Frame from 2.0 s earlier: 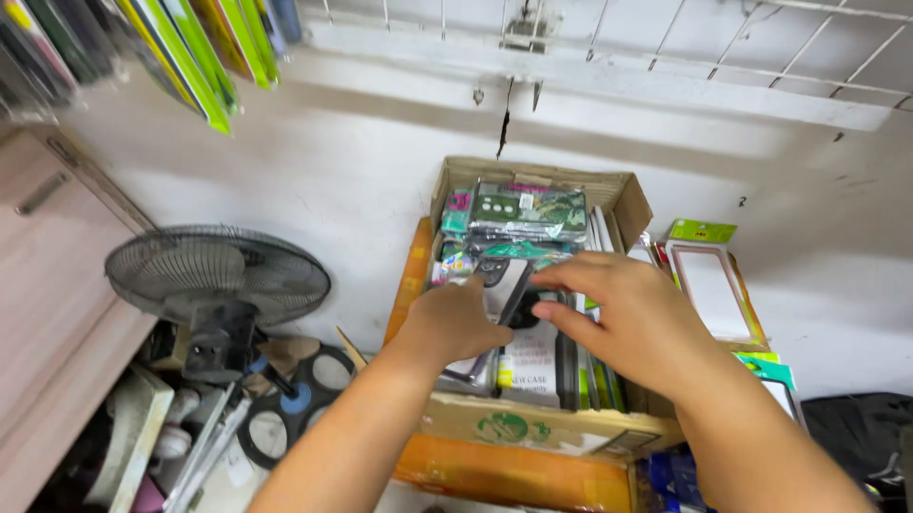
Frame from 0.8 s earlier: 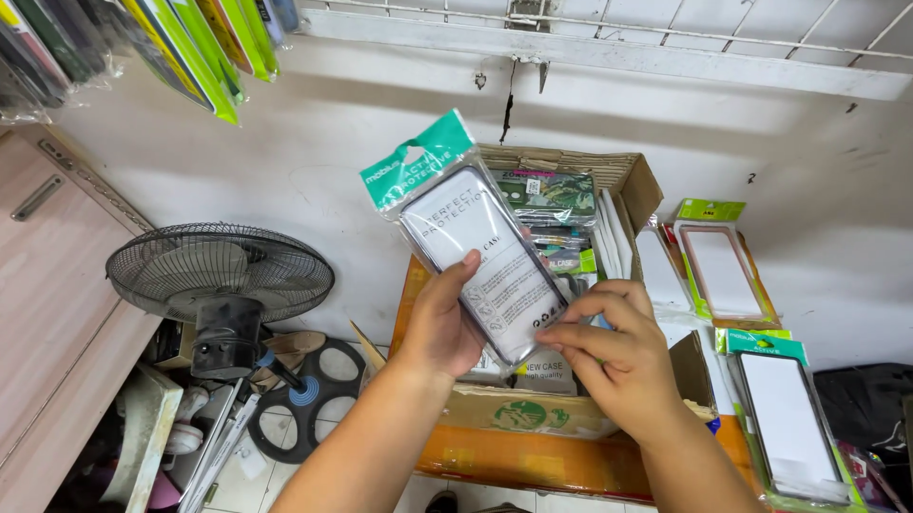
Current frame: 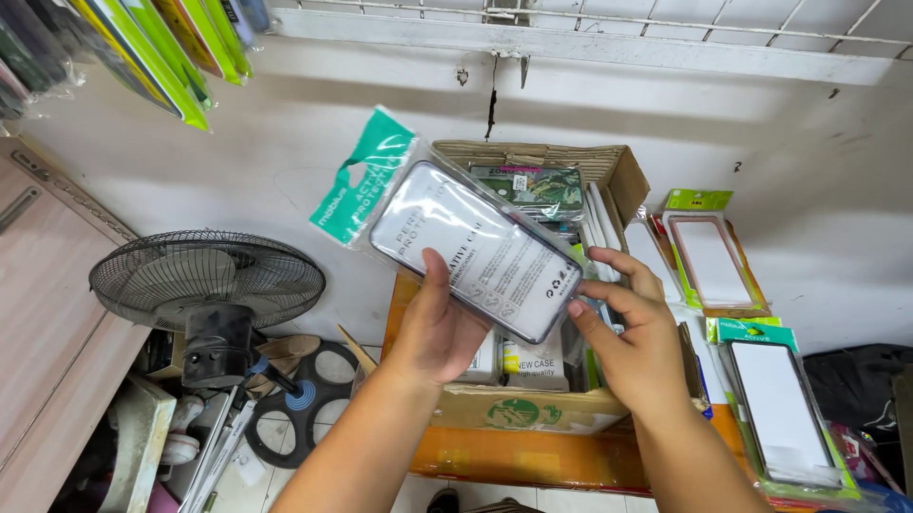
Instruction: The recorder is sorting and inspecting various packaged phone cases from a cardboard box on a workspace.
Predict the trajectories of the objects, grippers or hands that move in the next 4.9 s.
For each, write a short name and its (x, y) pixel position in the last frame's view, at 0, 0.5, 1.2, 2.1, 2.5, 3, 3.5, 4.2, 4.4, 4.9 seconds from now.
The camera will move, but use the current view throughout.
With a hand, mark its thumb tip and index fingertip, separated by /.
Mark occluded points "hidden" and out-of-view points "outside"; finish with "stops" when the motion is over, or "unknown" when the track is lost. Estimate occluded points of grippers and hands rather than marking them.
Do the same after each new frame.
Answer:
purple-rimmed phone case: (476, 252) (481, 259) (487, 255) (499, 257) (536, 277) (579, 284) (566, 272) (776, 265) (682, 185) (507, 259)
clear bag with teal header: (456, 239) (463, 245) (466, 238) (477, 241) (511, 268) (498, 257) (477, 243) (447, 241) (499, 271) (462, 244)
white foam insert: (476, 252) (481, 259) (487, 255) (499, 257) (536, 277) (579, 284) (566, 272) (776, 265) (682, 185) (507, 259)
left hand: (424, 254)/(499, 230) (412, 255)/(499, 236) (417, 262)/(505, 240) (425, 260)/(501, 235) (381, 243)/(454, 209) (369, 237)/(442, 197) (391, 250)/(449, 190) (393, 254)/(402, 212) (457, 261)/(464, 209) (477, 263)/(508, 242)
right hand: (573, 309)/(573, 291) (583, 318)/(584, 306) (585, 323)/(584, 303) (590, 325)/(592, 313) (636, 329)/(639, 318) (692, 329)/(690, 323) (664, 316)/(646, 306) (890, 323)/(835, 303) (749, 292)/(743, 282) (572, 328)/(580, 262)

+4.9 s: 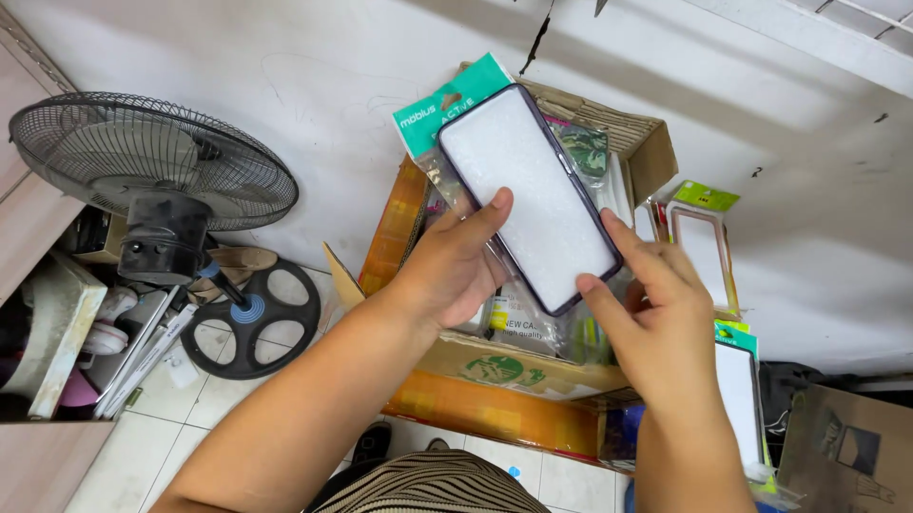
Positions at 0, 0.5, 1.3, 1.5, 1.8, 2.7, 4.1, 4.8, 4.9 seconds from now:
purple-rimmed phone case: (529, 200) (524, 198) (522, 226) (532, 223) (535, 228) (525, 229) (560, 220) (781, 222) (754, 234)
clear bag with teal header: (485, 171) (487, 163) (498, 181) (509, 192) (516, 202) (532, 215) (548, 200) (774, 216) (748, 229)
white foam insert: (529, 200) (521, 198) (554, 201) (635, 199) (867, 166) (651, 178) hidden (626, 203) (626, 203)
left hand: (502, 195)/(534, 182) (511, 205)/(525, 173) (529, 229)/(530, 185) (532, 260)/(527, 190) (522, 265)/(524, 199) (490, 272)/(504, 187) (531, 250)/(527, 192) (502, 232)/(502, 191) (503, 232)/(503, 192)
right hand: (581, 288)/(606, 220) (548, 276)/(590, 215) (559, 262)/(574, 231) (645, 261)/(647, 224) (853, 237)/(880, 210) (651, 213)/(687, 152) (581, 238)/(581, 200) (781, 242)/(793, 223) (754, 251)/(764, 234)

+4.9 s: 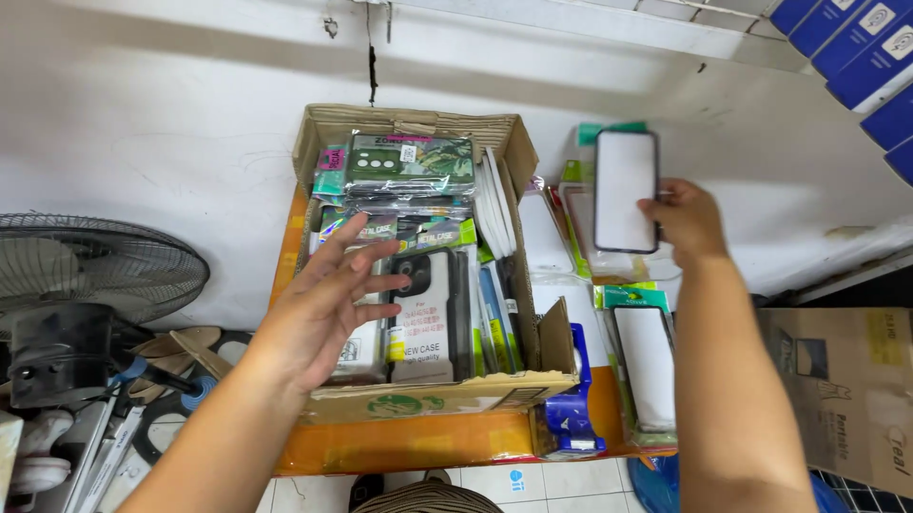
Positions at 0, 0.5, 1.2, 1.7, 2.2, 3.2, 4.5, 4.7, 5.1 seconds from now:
purple-rimmed phone case: (626, 191) (575, 225) stops
clear bag with teal header: (618, 188) (572, 214) (565, 209) stops
clear phone case: (359, 336) (359, 336) (359, 336) (359, 336) (359, 336) (367, 272) (340, 194) (300, 203) (264, 193)
clear bag with holographic header: (359, 322) (359, 322) (359, 322) (359, 322) (359, 322) (362, 246) (331, 154) (284, 177) (241, 164)
white foam insert: hidden hidden hidden hidden hidden (382, 268) (356, 192) (318, 201) (287, 190)
left hand: (357, 262)/(363, 219) (339, 266)/(347, 228) (345, 257)/(354, 224) (331, 240)/(314, 206) (325, 237)/(312, 207) (338, 229)/(411, 234) (309, 222)/(396, 205) (296, 214)/(385, 207) (204, 201)/(322, 166)
right hand: (641, 204)/(646, 186) (589, 231)/(602, 218) (567, 155)/(578, 140) (409, 354)/(355, 270) (410, 339)/(353, 304) (383, 277)/(350, 252) (408, 289)/(408, 282) (413, 299)/(411, 292) (399, 308)/(392, 297)

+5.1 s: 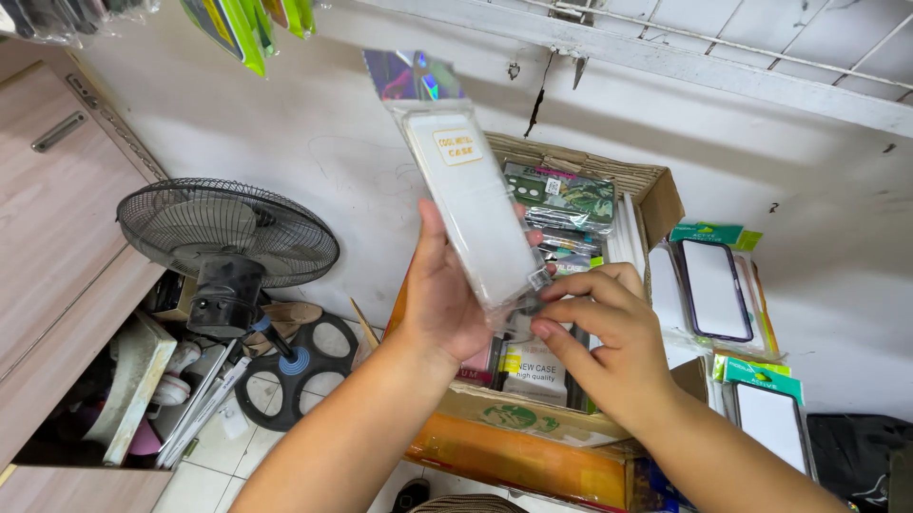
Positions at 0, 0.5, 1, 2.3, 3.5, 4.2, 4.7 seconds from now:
clear phone case: (474, 211) (490, 225) (639, 383) (538, 306) (500, 298) (632, 267) (795, 393)
clear bag with holographic header: (461, 185) (476, 202) (433, 220) (529, 260) (487, 274) (603, 234) (785, 382)
white foam insert: (474, 211) (489, 226) (641, 383) (535, 307) (625, 258) (639, 252) (652, 246)
left hand: (413, 207)/(503, 196) (465, 225)/(513, 217) (421, 214)/(460, 205) (508, 262)/(566, 269) (475, 247)/(526, 261) (512, 271)/(544, 254) (488, 259)/(517, 248)
right hand: (539, 332)/(536, 321) (548, 320)/(556, 296) (745, 471)/(757, 452) (543, 322)/(587, 231) (611, 197)/(630, 199) (670, 287)/(669, 253) (824, 413)/(825, 395)

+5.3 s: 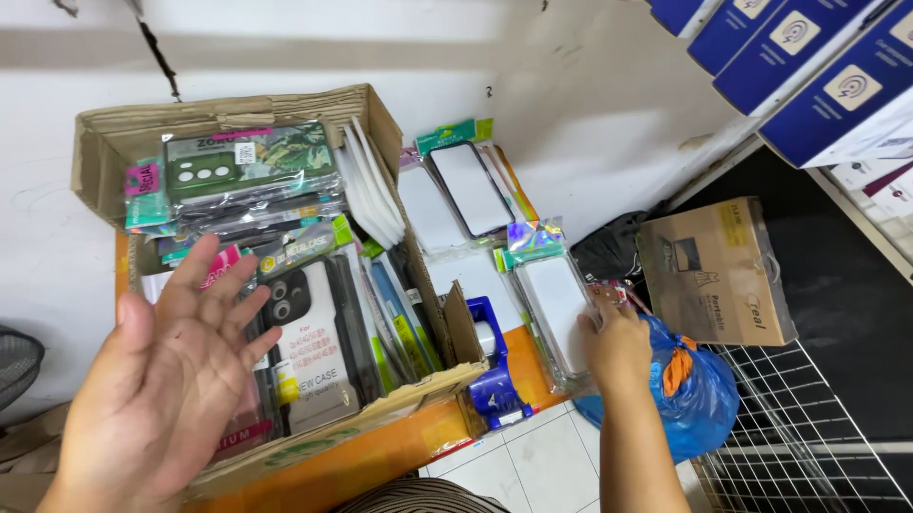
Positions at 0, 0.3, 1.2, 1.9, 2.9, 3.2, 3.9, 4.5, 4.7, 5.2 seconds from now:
black-rimmed phone case: (314, 342) (314, 342) (314, 342) (261, 294) (108, 329) (122, 305) (177, 306) (325, 272) (137, 371) (210, 411)
clear bag with holographic header: (311, 328) (311, 328) (311, 328) (256, 271) (73, 305) (70, 287) (128, 284) (130, 338) (40, 333) (166, 362)
white foam insert: hidden hidden hidden hidden (128, 326) (129, 307) (188, 305) (312, 273) (118, 373) (197, 419)
left hand: (125, 297)/(222, 243) (64, 307)/(156, 268) (209, 283)/(205, 253) (335, 314)/(201, 219) (68, 351)/(139, 216) (62, 357)/(101, 208) (94, 293)/(158, 233) (52, 376)/(183, 285) outside/(187, 304) (133, 376)/(247, 344)
right hand: (584, 320)/(597, 299) (583, 254)/(618, 213) (308, 219)/(321, 205) (243, 190)/(270, 185) (297, 413)/(307, 388) (307, 384)/(291, 364) (325, 388)/(332, 363) (359, 422)/(363, 405) outside/(220, 479) outside/(132, 400)

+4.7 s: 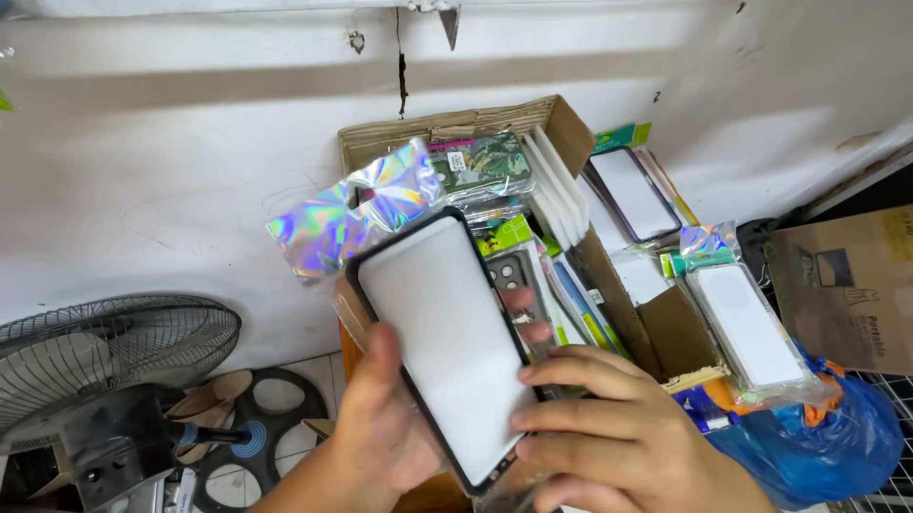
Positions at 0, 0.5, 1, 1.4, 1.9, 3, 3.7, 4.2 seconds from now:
black-rimmed phone case: (445, 346) (472, 387) (473, 387) (488, 379) (475, 379) (452, 383) (560, 271) (657, 174)
clear bag with holographic header: (414, 306) (431, 341) (435, 351) (445, 342) (427, 339) (410, 347) (512, 246) (647, 158)
white foam insert: (445, 346) (472, 394) (481, 386) (494, 382) (572, 335) (545, 167) (562, 165) (562, 165)
left hand: (371, 333)/(500, 290) (420, 351)/(495, 331) (424, 350)/(486, 324) (453, 355)/(506, 333) (470, 349)/(516, 329) (445, 352)/(486, 319) (409, 352)/(445, 279) (343, 328)/(391, 289)
right hand: (534, 487)/(531, 448) (512, 493)/(449, 371) (518, 447)/(477, 372) (534, 471)/(496, 382) (603, 371)/(613, 285) (552, 157)/(551, 140) (587, 263)/(558, 216) (661, 175)/(660, 157)

